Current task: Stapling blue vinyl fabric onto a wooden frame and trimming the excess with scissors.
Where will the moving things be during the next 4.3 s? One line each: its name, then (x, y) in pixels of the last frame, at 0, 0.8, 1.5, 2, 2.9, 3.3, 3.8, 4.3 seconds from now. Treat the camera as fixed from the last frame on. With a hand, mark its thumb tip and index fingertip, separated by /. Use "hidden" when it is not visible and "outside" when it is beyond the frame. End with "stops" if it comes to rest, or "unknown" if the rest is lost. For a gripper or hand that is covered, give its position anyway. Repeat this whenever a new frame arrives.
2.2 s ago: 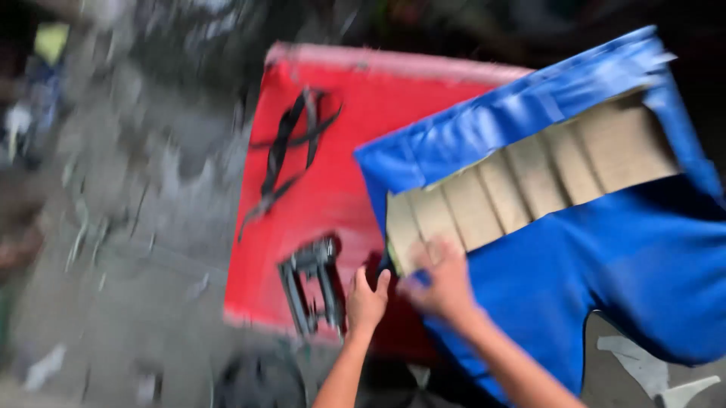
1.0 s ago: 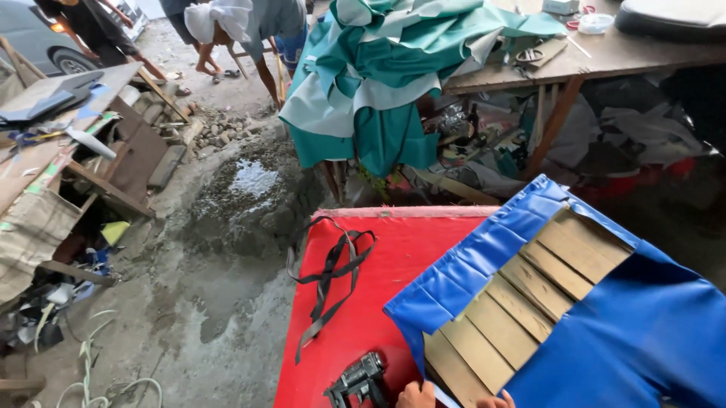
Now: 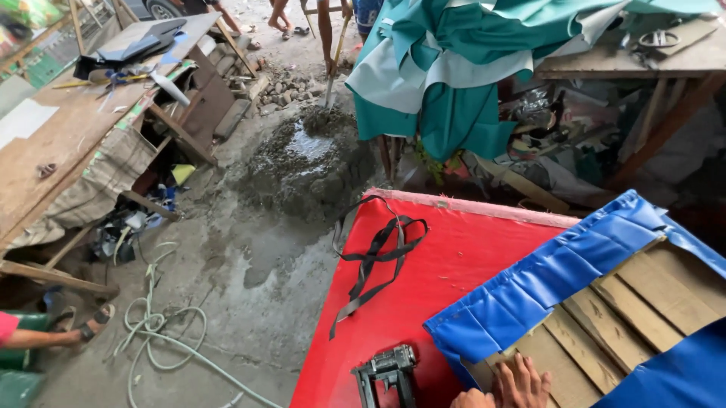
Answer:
wooden seat frame covered in blue vinyl: (630, 372) (619, 372) (553, 366) (554, 369) (608, 365) (652, 347) (662, 363) (664, 365)
black pneumatic staple gun: (387, 381) (387, 381) (387, 381) (387, 381) (387, 381) (383, 376) outside outside
left hand: (486, 390)/(477, 396) (492, 394)/(489, 377) (484, 364)/(485, 369) (472, 361)/(476, 365) (467, 366)/(455, 346) (413, 405)/(379, 373) outside outside
right hand: (495, 376)/(499, 365) outside (485, 405)/(504, 407) (492, 400)/outside (490, 393)/(511, 401) (493, 391)/(503, 373) (500, 395)/(499, 376) (499, 393)/(503, 370)

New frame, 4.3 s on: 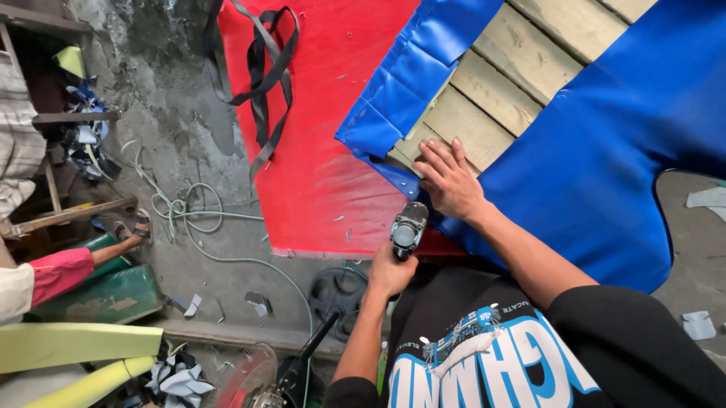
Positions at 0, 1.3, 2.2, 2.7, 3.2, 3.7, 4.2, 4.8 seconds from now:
wooden seat frame covered in blue vinyl: (584, 88) (560, 92) (559, 120) (571, 120) (576, 122) (581, 112) (581, 90) (573, 92)
black pneumatic staple gun: (407, 232) (343, 213) (323, 191) (326, 164) (337, 181) (366, 197) (328, 201) (319, 208)
left hand: (409, 255)/(406, 255) (356, 218)/(336, 184) (330, 211)/(327, 201) (331, 188)/(328, 191) (342, 204)/(341, 201) (372, 218)/(369, 209) (351, 217)/(329, 193) (400, 212)/(410, 193)
right hand: (417, 181)/(413, 162) (352, 153)/(366, 152) (368, 133)/(381, 148) (380, 135)/(379, 138) (381, 142)/(381, 141) (384, 142)/(373, 132) (382, 171)/(389, 151) (420, 220)/(427, 222)

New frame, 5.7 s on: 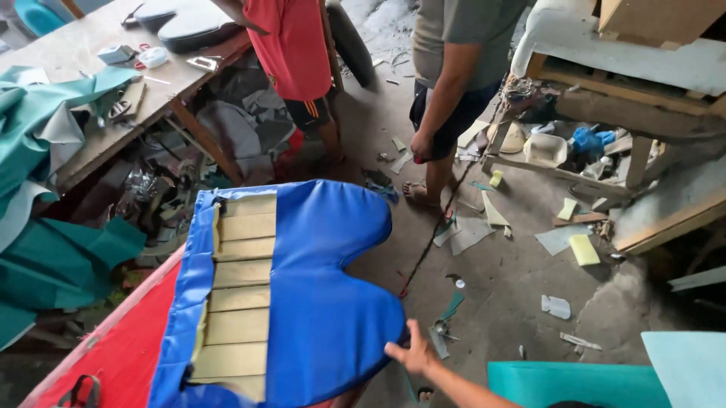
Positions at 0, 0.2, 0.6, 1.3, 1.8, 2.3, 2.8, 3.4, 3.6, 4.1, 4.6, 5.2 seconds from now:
black pneumatic staple gun: outside outside (403, 265) (556, 208) (586, 227) (593, 187) (604, 122) (530, 255) (480, 369) outside outside outside
right hand: (385, 349)/(406, 325) (392, 366)/(398, 369) (404, 288)/(381, 317) (555, 197)/(552, 208) (606, 231)/(580, 231) unknown

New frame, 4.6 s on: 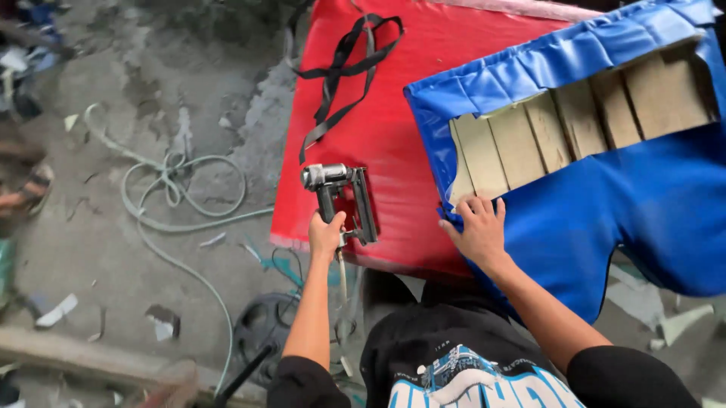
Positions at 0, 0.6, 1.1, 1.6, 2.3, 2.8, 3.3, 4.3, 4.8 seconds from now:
wooden seat frame covered in blue vinyl: (590, 164) (577, 175) (595, 163) (567, 181) (579, 171) (588, 176) (580, 176) (561, 182) (552, 184)
black pneumatic staple gun: (343, 201) (340, 183) (355, 200) (416, 211) (385, 186) (368, 179) (368, 179) (371, 194) (395, 219)
left hand: (343, 215)/(333, 218) (342, 197)/(319, 174) (358, 218)/(354, 209) (410, 232)/(410, 231) (394, 211)/(392, 179) (463, 210)/(458, 206) (466, 207)/(455, 204) (361, 228)/(367, 187) (380, 241)/(378, 234)
right hand: (441, 224)/(460, 213) (460, 204)/(465, 221) (465, 203)/(476, 217) (466, 203)/(474, 217) (453, 212)/(467, 210) (455, 222)/(481, 222) (458, 231)/(467, 243) (463, 223)/(465, 204) (460, 221)/(470, 221)

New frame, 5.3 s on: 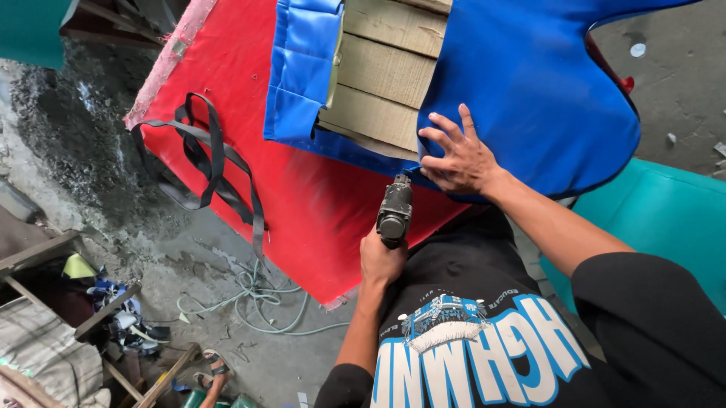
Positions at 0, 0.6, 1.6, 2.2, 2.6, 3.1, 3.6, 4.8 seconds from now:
wooden seat frame covered in blue vinyl: (459, 45) (458, 41) (449, 20) (431, 66) (428, 68) (422, 71) (429, 67) outside
black pneumatic staple gun: (395, 213) (428, 222) (363, 225) stops
left hand: (396, 243)/(394, 239) (422, 252)/(420, 240) (429, 180)/(430, 188) (418, 181)/(417, 181) (443, 172)/(436, 194) (429, 184)/(436, 186) (423, 191)/(416, 188) (394, 232)/(354, 222)
right hand: (420, 168)/(432, 163) (415, 165)/(427, 157) (408, 175)/(402, 164) (400, 186)/(396, 174) (390, 191)/(392, 176) (398, 186)/(396, 174) (390, 189)/(396, 172) (389, 177)/(353, 135)

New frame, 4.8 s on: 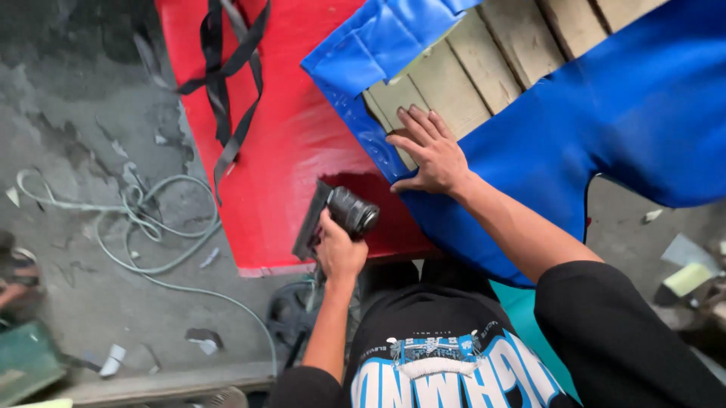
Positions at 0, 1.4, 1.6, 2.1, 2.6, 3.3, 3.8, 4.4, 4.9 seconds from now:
wooden seat frame covered in blue vinyl: (544, 93) (562, 88) (559, 99) (501, 122) (458, 126) (506, 136) (495, 134) (514, 140) (536, 135)
black pneumatic staple gun: (332, 219) (362, 213) (322, 211) (303, 222) (350, 264) (507, 173) stops
left hand: (357, 241)/(327, 212) (364, 241)/(351, 216) (338, 225)/(307, 204) (318, 238)/(296, 226) (369, 270)/(335, 251) (570, 187)/(592, 152) (587, 189)/(611, 177) (613, 180)/(612, 175) (647, 176)/(632, 174)
right hand: (391, 193)/(388, 138) (433, 145)/(430, 128) (564, 169)/(612, 154) (469, 235)/(476, 245) (594, 181)/(623, 176) (586, 222)/(598, 213) (580, 211)/(592, 211) (576, 204)/(579, 209) (594, 200)/(599, 208)

